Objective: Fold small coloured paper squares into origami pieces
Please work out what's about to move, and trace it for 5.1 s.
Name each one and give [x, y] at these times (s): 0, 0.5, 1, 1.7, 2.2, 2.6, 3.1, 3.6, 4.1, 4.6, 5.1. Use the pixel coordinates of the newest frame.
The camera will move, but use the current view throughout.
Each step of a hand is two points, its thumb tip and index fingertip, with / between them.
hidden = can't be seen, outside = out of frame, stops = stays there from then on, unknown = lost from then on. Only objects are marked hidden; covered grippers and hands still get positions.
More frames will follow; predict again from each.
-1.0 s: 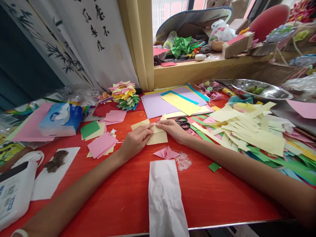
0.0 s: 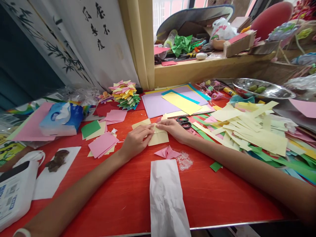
pale yellow partly folded origami paper: [159, 136] [158, 138] [158, 142] [159, 137] [159, 131] [157, 136] [155, 139] [153, 138] [153, 126] [154, 130] [155, 129]
left hand: [152, 135]/[155, 134] [152, 131]/[153, 133] [152, 130]/[151, 133] [152, 131]/[150, 135] [147, 128]/[146, 132] [155, 135]/[149, 137] [154, 131]/[148, 136] [148, 128]/[146, 134] [145, 124]/[144, 127] [147, 124]/[149, 123] [149, 127]/[149, 132]
right hand: [157, 125]/[155, 130] [155, 129]/[155, 133] [153, 133]/[156, 138] [155, 128]/[155, 131] [160, 121]/[158, 125] [154, 127]/[155, 132] [153, 129]/[156, 135] [154, 128]/[155, 134] [155, 124]/[154, 127] [156, 128]/[153, 131] [157, 125]/[151, 120]

